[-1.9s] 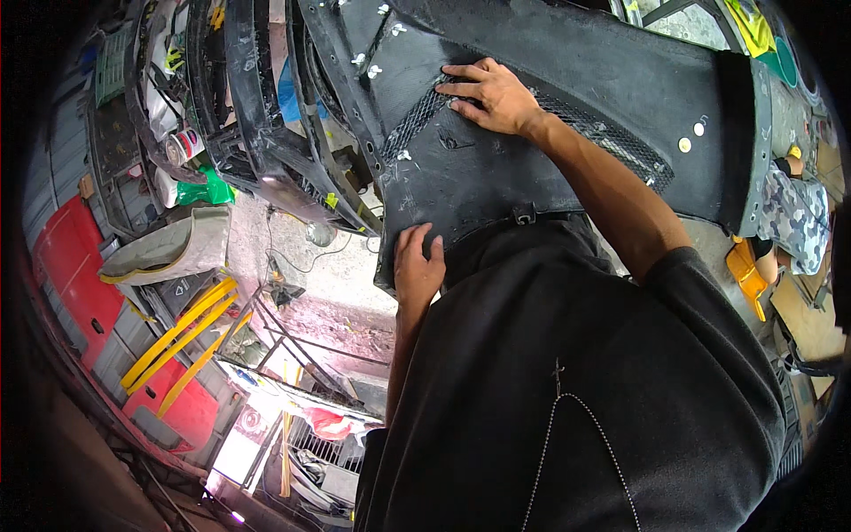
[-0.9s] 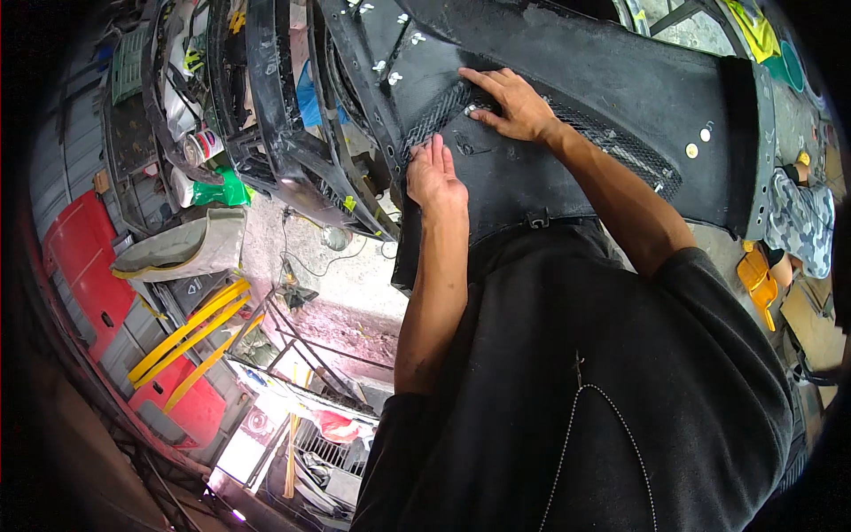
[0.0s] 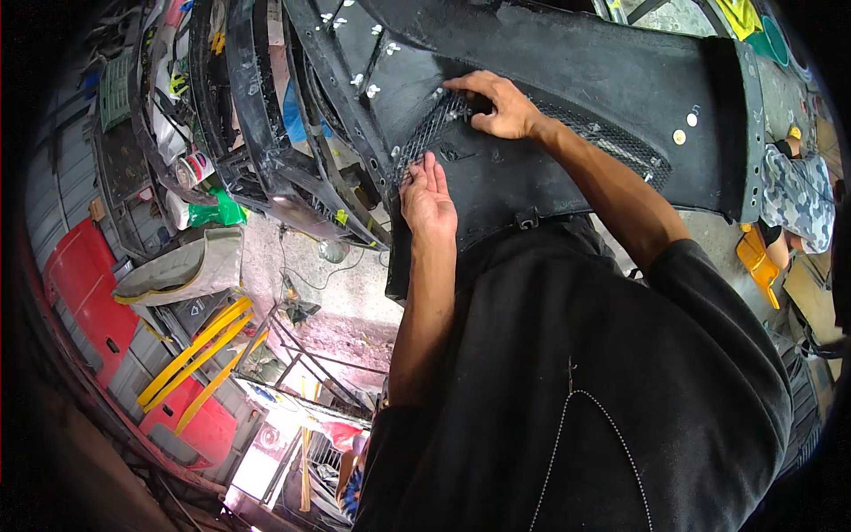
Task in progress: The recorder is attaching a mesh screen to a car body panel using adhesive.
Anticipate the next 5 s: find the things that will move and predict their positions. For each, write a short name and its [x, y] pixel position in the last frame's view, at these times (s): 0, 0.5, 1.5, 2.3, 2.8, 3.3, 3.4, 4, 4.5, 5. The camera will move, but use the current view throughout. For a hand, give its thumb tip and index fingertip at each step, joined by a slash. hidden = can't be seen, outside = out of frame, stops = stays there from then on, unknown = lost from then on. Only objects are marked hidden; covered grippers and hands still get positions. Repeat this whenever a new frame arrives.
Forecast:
short black wire mesh piece: [431, 128] [437, 126] [430, 129] outside outside outside outside outside [750, 66] [635, 311]
left hand: [411, 163]/[414, 158] [400, 162]/[410, 156] [414, 135]/[413, 122] [508, 274]/[514, 279] [591, 189]/[593, 196] [626, 217]/[625, 225] [635, 211]/[633, 219] [672, 207]/[665, 215] [739, 195]/[716, 167] [600, 321]/[600, 308]
right hand: [475, 118]/[450, 80] [486, 103]/[479, 101] [430, 177]/[436, 165] [787, 267]/[789, 266] unknown

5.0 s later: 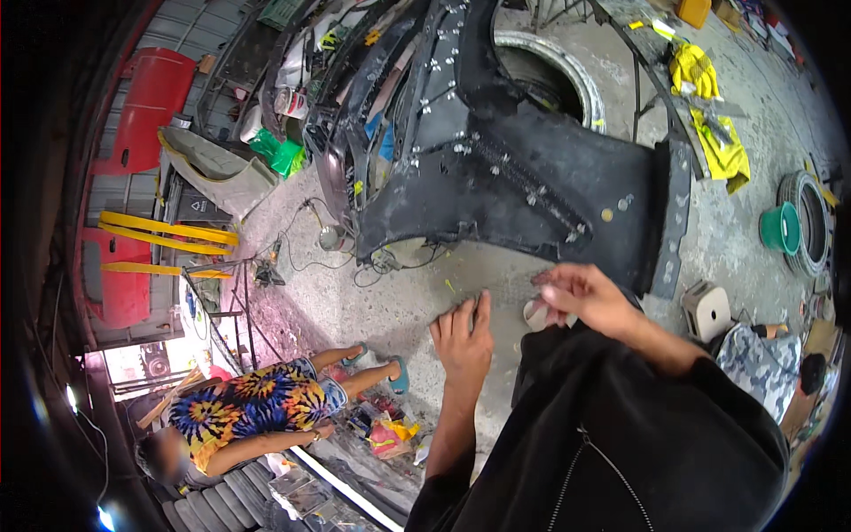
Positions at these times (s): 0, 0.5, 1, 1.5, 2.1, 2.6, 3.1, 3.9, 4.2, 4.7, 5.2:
short black wire mesh piece: [508, 293] [460, 202] [448, 155] [443, 150] [441, 146] [442, 148] [444, 141] [444, 134] [445, 142] stops
left hand: [480, 311]/[483, 291] [416, 215]/[419, 213] [417, 173]/[417, 174] [414, 166]/[416, 169] [420, 159]/[423, 165] [420, 159]/[424, 167] [421, 151]/[425, 159] [411, 145]/[428, 153] [424, 155]/[430, 158] stops
right hand: [546, 292]/[539, 286] [497, 194]/[491, 192] [480, 153]/[484, 147] [471, 155]/[482, 149] [469, 154]/[473, 142] [472, 155]/[473, 142] [480, 147]/[482, 141] [484, 135]/[479, 128] [478, 142]/[478, 139] [467, 153]/[484, 148] [470, 144]/[476, 140]

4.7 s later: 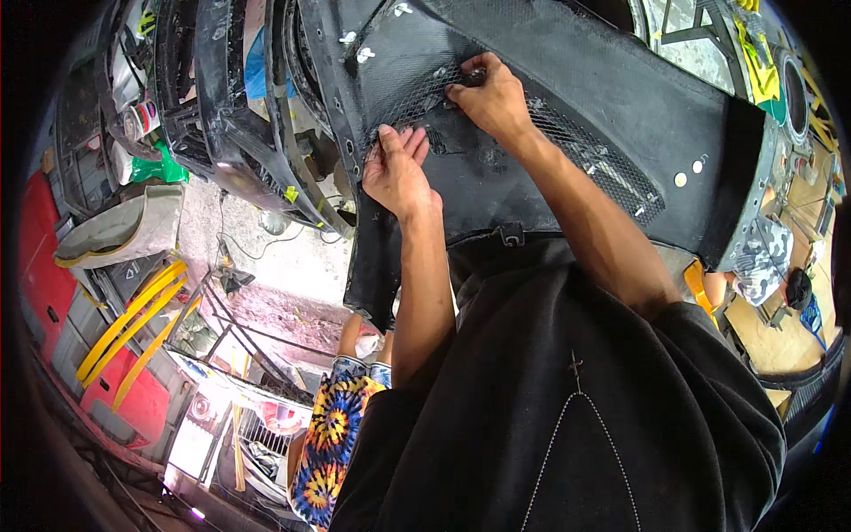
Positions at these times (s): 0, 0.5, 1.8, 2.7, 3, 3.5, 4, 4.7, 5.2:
short black wire mesh piece: [416, 101] [413, 99] [412, 103] [414, 100] [413, 101] [414, 99] [428, 118] [428, 118] hidden
left hand: [382, 125]/[394, 127] [382, 123]/[392, 125] [386, 135]/[399, 149] [378, 136]/[395, 142] [378, 138]/[394, 145] [379, 137]/[391, 144] [430, 200]/[443, 199] [523, 360]/[516, 353] [753, 266]/[739, 270]
right hand: [448, 89]/[467, 69] [451, 74]/[454, 61] [459, 86]/[453, 69] [452, 71]/[447, 58] [455, 78]/[451, 66] [455, 74]/[447, 63] [711, 131]/[707, 105] [778, 246]/[783, 236] [714, 307]/[714, 310]

